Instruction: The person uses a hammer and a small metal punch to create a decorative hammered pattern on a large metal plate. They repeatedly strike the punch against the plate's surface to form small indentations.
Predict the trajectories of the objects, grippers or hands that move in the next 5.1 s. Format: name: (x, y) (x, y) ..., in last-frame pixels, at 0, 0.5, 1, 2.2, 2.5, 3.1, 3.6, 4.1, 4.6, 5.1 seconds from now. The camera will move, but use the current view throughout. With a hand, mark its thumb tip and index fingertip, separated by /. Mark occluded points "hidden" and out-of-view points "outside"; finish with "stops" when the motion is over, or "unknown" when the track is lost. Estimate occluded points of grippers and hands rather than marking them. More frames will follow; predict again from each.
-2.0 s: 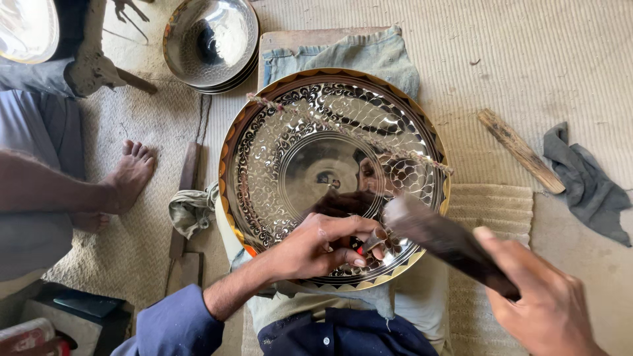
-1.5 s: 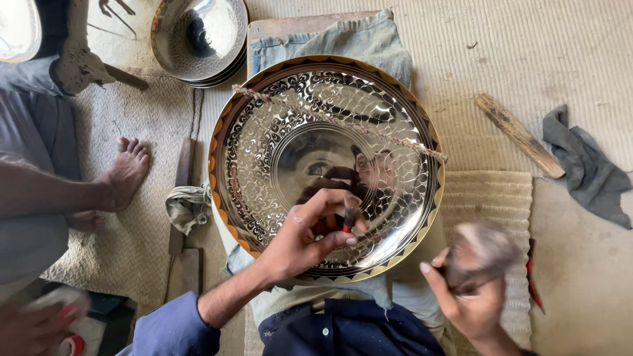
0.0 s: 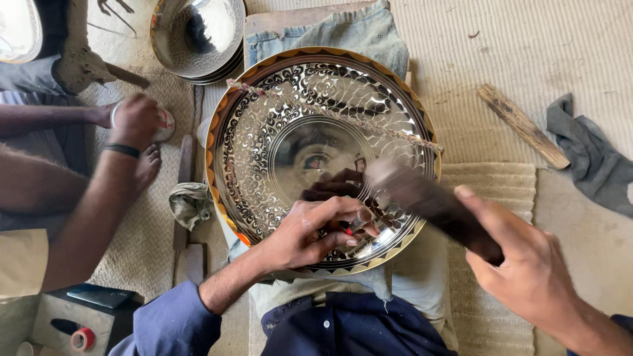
dark wooden mallet: (439, 210) (452, 226) (468, 200) (551, 201) (448, 216) (455, 214) (470, 187) (451, 206) (477, 229) (571, 267)
small metal punch with red tape: (356, 223) (347, 231) (355, 226) (357, 219) (354, 224) (354, 224) (356, 219) (351, 219) (345, 202) (365, 222)
left hand: (350, 241)/(359, 212) (351, 243)/(361, 213) (351, 244)/(363, 210) (352, 236)/(362, 207) (354, 236)/(362, 209) (359, 243)/(361, 212) (355, 238)/(361, 210) (354, 233)/(361, 202) (350, 221)/(353, 188) (360, 237)/(375, 207)
right hand: (468, 242)/(463, 187) (481, 245)/(469, 190) (498, 245)/(473, 187) (489, 234)/(489, 215) (471, 236)/(453, 180) (478, 235)/(460, 179) (485, 231)/(457, 178) (488, 228)/(474, 170) (446, 248)/(475, 216) (496, 276)/(597, 250)

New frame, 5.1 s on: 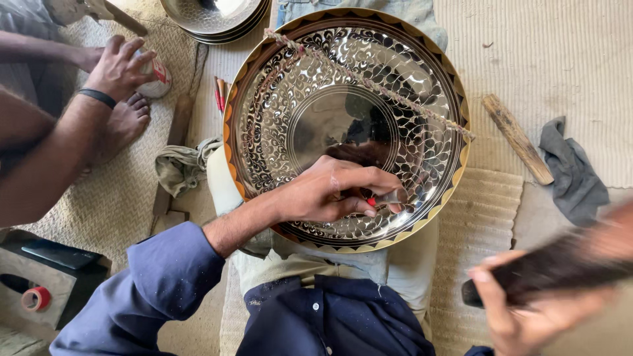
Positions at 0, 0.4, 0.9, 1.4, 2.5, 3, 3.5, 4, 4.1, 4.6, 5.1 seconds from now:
dark wooden mallet: (554, 267) (499, 210) (443, 215) (482, 204) (456, 217) (477, 209) (494, 201) (455, 205) (507, 197) (460, 209) (508, 207)
right hand: (485, 269)/(578, 254) (467, 251)/(497, 210) (474, 250)/(485, 201) (479, 246)/(499, 193) (488, 247)/(509, 200) (472, 240)/(523, 199) (469, 240)/(500, 198) (483, 238)/(505, 187) (484, 240)/(510, 184) (489, 239)/(510, 183) (496, 242)/(520, 190)

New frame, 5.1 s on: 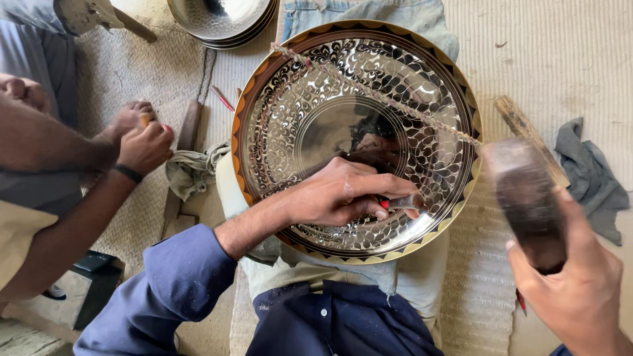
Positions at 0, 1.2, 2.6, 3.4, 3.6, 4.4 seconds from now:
dark wooden mallet: (528, 208) (536, 269) (460, 222) (442, 186) stops
small metal punch with red tape: (398, 203) hidden (360, 225) stops
left hand: (386, 215)/(414, 190) (370, 290)/(371, 258) (371, 238)/(358, 207) (371, 237)/(360, 204) stops
right hand: (514, 243)/(541, 190) (443, 253)/(519, 228) (476, 256)/(451, 190) (496, 227)/(443, 160) (507, 231)/(445, 159) (496, 228)/(446, 164)

